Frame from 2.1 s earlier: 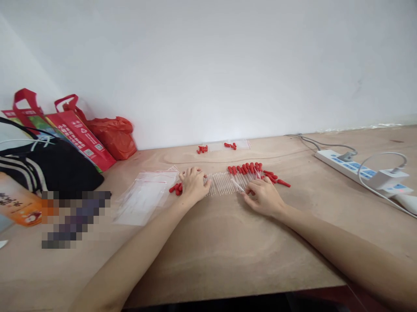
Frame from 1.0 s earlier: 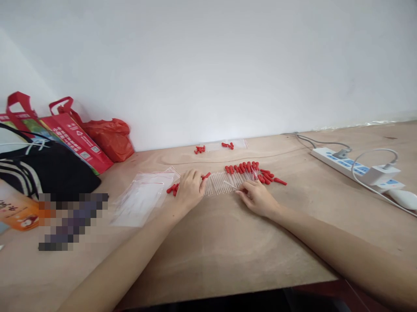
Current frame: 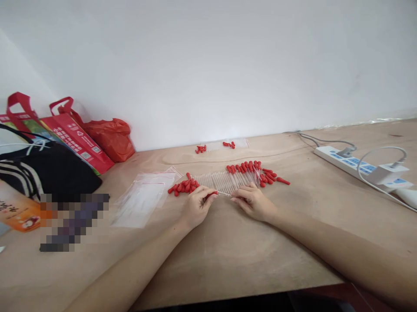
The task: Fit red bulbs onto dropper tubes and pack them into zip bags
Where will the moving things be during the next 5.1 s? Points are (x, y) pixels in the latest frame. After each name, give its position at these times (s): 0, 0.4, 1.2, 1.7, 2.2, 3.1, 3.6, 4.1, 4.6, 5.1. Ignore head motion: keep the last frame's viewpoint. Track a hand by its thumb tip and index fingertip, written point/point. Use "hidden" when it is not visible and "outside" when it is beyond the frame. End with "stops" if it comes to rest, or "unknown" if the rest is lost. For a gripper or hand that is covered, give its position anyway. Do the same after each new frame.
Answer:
red rubber bulb: (212, 194) (214, 200) (216, 206) (217, 198) (256, 163) hidden hidden hidden hidden hidden
clear dropper tube: (226, 195) (226, 198) (228, 204) (230, 200) hidden hidden hidden hidden hidden hidden
red rubber bulb: hidden hidden hidden hidden hidden (270, 177) (270, 175) (251, 179) (236, 202) (236, 201)
left hand: (215, 194)/(218, 194) (217, 200)/(219, 201) (221, 206)/(222, 208) (217, 199)/(220, 191) (213, 198)/(213, 179) (242, 187)/(241, 178) (249, 192)/(247, 187) (228, 217)/(230, 216) (211, 209)/(198, 206) (222, 205)/(213, 212)
right hand: (234, 200)/(232, 200) (235, 199)/(232, 201) (231, 203)/(234, 209) (234, 200)/(232, 204) (253, 167)/(252, 164) (263, 179)/(260, 178) (265, 175)/(265, 178) (253, 183)/(249, 180) (237, 206)/(233, 203) (237, 205)/(232, 204)

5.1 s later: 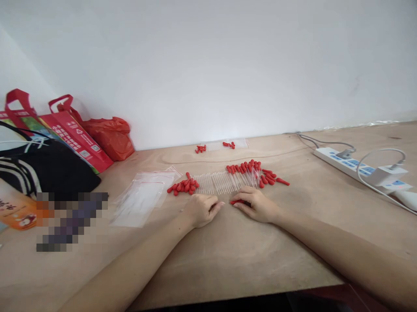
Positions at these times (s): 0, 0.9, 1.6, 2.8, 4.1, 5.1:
clear dropper tube: hidden (214, 203) (221, 198) (227, 200) (225, 198) hidden
left hand: (222, 205)/(212, 212) (206, 203)/(206, 207) (219, 197)/(220, 196) (216, 202)/(227, 199) (220, 200)/(225, 198) (221, 204)/(223, 202)
right hand: (236, 205)/(231, 205) (238, 201)/(233, 202) (238, 199)/(233, 199) (235, 202)/(232, 204) (231, 199)/(228, 197) (243, 163)/(244, 159)

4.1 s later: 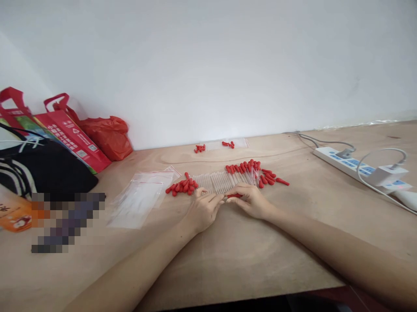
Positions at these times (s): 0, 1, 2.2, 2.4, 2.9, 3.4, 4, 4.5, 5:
red rubber bulb: hidden hidden hidden hidden (259, 176) (259, 170) (238, 191) (230, 195) (230, 197)
left hand: (219, 201)/(224, 199) (221, 204)/(222, 202) (221, 204)/(223, 202) (221, 204)/(223, 202) (215, 183)/(211, 182) (218, 179)/(210, 177) (214, 185)/(215, 186) (213, 199)/(216, 199) (212, 201)/(221, 198)
right hand: (230, 199)/(227, 198) (242, 163)/(243, 158) (259, 179)/(256, 177) (259, 178)/(256, 177) (258, 179)/(256, 178) (260, 174)/(258, 173) (238, 196)/(238, 191) (230, 197)/(223, 195) (229, 201)/(224, 199)

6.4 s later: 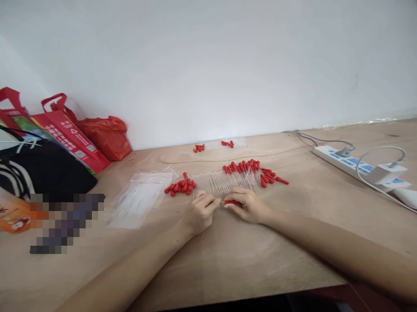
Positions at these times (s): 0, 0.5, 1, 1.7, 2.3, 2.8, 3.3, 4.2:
red rubber bulb: (231, 202) (239, 177) (235, 162) hidden hidden hidden hidden hidden
clear dropper tube: (222, 203) (227, 186) hidden hidden hidden hidden hidden hidden
red rubber bulb: hidden hidden hidden hidden hidden (264, 166) (257, 166) (233, 186)
left hand: (213, 204)/(222, 203) (220, 202)/(222, 189) (213, 199)/(214, 196) (213, 199)/(214, 195) (209, 196)/(207, 190) (210, 184)/(207, 182) (216, 179)/(209, 177) (205, 192)/(212, 191)
right hand: (227, 206)/(224, 206) (234, 178)/(233, 171) (233, 161)/(233, 159) (266, 170)/(263, 170) (260, 170)/(260, 168) (261, 166)/(263, 167) (256, 166)/(260, 167) (233, 189)/(230, 186)

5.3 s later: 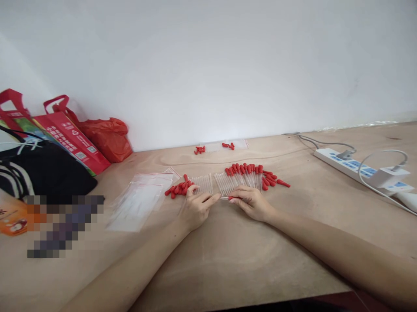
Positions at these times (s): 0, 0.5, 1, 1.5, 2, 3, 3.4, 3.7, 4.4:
red rubber bulb: (232, 198) (233, 201) (232, 202) (234, 205) (235, 194) (257, 164) hidden hidden hidden
left hand: (209, 200)/(220, 198) (209, 203)/(222, 200) (215, 203)/(223, 202) (216, 204)/(222, 206) (219, 202)/(224, 202) (218, 202)/(220, 199) (217, 201)/(219, 200) (217, 200)/(218, 196) (235, 181)/(231, 173)
right hand: (232, 200)/(226, 201) (234, 204)/(227, 203) (229, 206)/(226, 204) (228, 207)/(226, 206) (227, 200)/(226, 195) (248, 165)/(251, 159) (251, 174)/(250, 170) (263, 180)/(267, 179) (268, 191)/(267, 187)

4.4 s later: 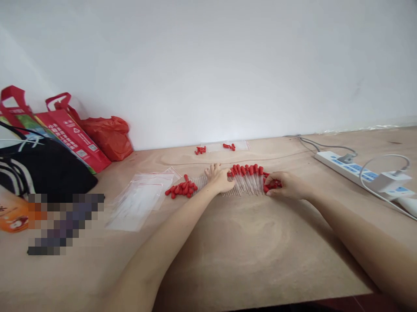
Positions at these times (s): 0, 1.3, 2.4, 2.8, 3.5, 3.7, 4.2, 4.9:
red rubber bulb: hidden (272, 184) (228, 205) (230, 203) (231, 208) (231, 208) (234, 209) (235, 210)
clear dropper tube: hidden hidden (217, 204) (218, 204) (222, 208) (222, 209) stops
left hand: (236, 182)/(231, 173) (234, 181)/(228, 178) (209, 204)/(215, 205) (208, 204)/(215, 206) (210, 207)/(221, 208) (211, 208)/(221, 208) (214, 209)/(224, 209) (217, 210)/(226, 211)
right hand: (269, 192)/(267, 188) (263, 192)/(269, 189) (232, 208)/(227, 204) (233, 206)/(231, 205) (232, 211)/(225, 211) (232, 212)/(226, 212) (230, 214)/(227, 212) (227, 214)/(226, 213)

